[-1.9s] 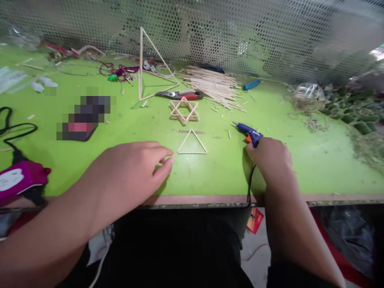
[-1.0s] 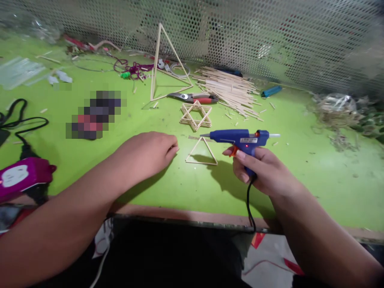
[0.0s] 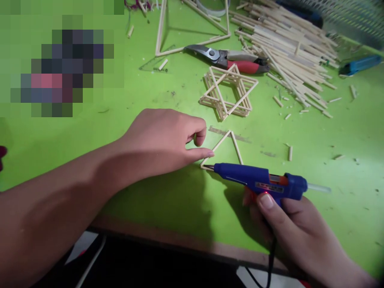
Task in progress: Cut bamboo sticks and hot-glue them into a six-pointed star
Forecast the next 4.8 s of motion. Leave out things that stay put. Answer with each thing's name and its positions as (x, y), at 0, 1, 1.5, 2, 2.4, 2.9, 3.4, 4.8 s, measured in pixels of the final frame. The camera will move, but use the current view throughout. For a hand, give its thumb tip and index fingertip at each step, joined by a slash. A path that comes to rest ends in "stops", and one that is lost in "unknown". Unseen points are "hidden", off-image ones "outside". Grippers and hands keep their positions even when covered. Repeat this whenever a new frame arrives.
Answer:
blue hot glue gun: (266, 182) (264, 182) (264, 182) (264, 182) (264, 182) (264, 183) (264, 182) (316, 167)
left hand: (208, 150)/(196, 145) (208, 149)/(195, 145) (209, 151)/(197, 146) (209, 150)/(197, 146) (207, 150)/(196, 146) (208, 149)/(195, 146) (207, 149)/(196, 145) (201, 134)/(196, 136)
right hand: (254, 197)/(257, 222) (252, 195)/(260, 226) (252, 192)/(261, 228) (251, 194)/(263, 228) (250, 193)/(261, 226) (252, 195)/(254, 222) (252, 194)/(259, 227) (292, 185)/(316, 217)

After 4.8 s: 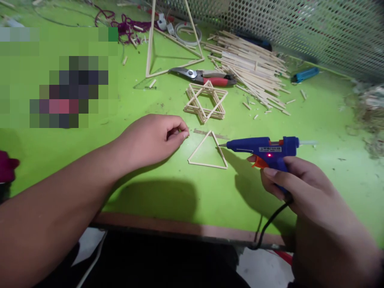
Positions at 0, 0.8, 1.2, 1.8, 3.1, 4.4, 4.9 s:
blue hot glue gun: (268, 150) (312, 121) (326, 128) (326, 129) (302, 136) stops
left hand: (187, 135)/(184, 139) (188, 138)/(183, 139) (188, 139)/(182, 140) (189, 140)/(183, 141) (191, 151)/(196, 149) stops
right hand: (258, 167)/(278, 190) (297, 149)/(293, 149) (316, 159)/(308, 140) (313, 136)/(305, 145) (203, 165)/(203, 169) (204, 164)/(202, 168) (205, 167)/(201, 171)

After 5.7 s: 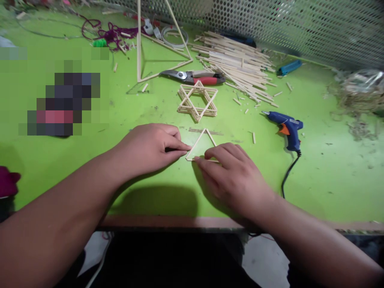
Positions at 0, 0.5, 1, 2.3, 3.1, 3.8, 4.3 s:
blue hot glue gun: (290, 126) (290, 126) (290, 126) (288, 125) (330, 94) (256, 137) (236, 150)
left hand: (185, 150)/(189, 152) (185, 139)/(196, 132) (184, 140)/(197, 133) (185, 133)/(192, 127) (185, 137)/(193, 134) (192, 142)/(199, 137) (199, 141)/(190, 142)
right hand: (205, 168)/(197, 164) (246, 148)/(236, 146) (252, 142)/(244, 140) (281, 139)/(289, 153) (283, 132)/(291, 141) (240, 148)/(236, 153) (234, 163)/(229, 152)

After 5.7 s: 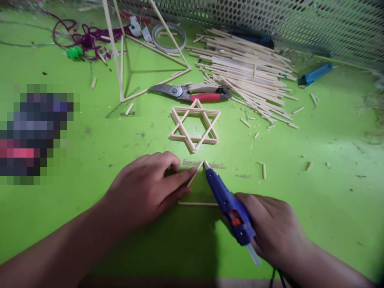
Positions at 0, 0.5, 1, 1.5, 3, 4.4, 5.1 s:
blue hot glue gun: (231, 208) (231, 208) (231, 208) (231, 208) (308, 169) (327, 146) (318, 159)
left hand: (190, 184)/(190, 174) (190, 184)/(190, 174) (190, 184)/(190, 174) (190, 184)/(188, 175) (186, 182)/(193, 171) (187, 183)/(191, 164) (185, 184)/(193, 169)
right hand: (234, 212)/(231, 205) (233, 214)/(231, 207) (233, 213)/(232, 209) (231, 213)/(232, 207) (286, 193)/(286, 211) (328, 158)/(318, 174) (233, 193)/(223, 184)

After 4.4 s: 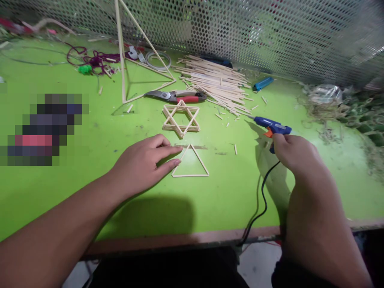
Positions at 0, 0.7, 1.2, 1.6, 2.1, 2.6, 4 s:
blue hot glue gun: (275, 129) (260, 133) stops
left hand: (178, 159)/(181, 149) (177, 161)/(183, 152) (180, 162)/(184, 151) (180, 162)/(185, 152) (180, 162)/(185, 153) (173, 153)/(177, 149) (168, 151)/(169, 152)
right hand: (275, 136)/(273, 149) (212, 161)/(206, 159) (201, 160)/(193, 153) (201, 161)/(192, 153) (201, 161)/(191, 154) (244, 137)/(240, 137) (208, 152)/(206, 157)

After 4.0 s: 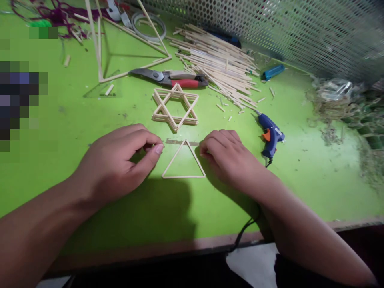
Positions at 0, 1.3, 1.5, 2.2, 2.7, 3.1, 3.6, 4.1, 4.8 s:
left hand: (158, 148)/(160, 149) (178, 167)/(180, 167) (171, 167)/(170, 168) (161, 160)/(156, 162) (158, 160)/(158, 163) (163, 167)/(162, 168) (160, 164)/(158, 163) (157, 165)/(158, 169) (154, 149)/(150, 150)
right hand: (206, 151)/(203, 156) (228, 157)/(225, 159) (233, 153)/(229, 155) (240, 146)/(237, 148) (248, 139)/(235, 130) (218, 161)/(210, 163) (168, 176)/(165, 178) (172, 167)/(174, 167) (200, 151)/(196, 157)

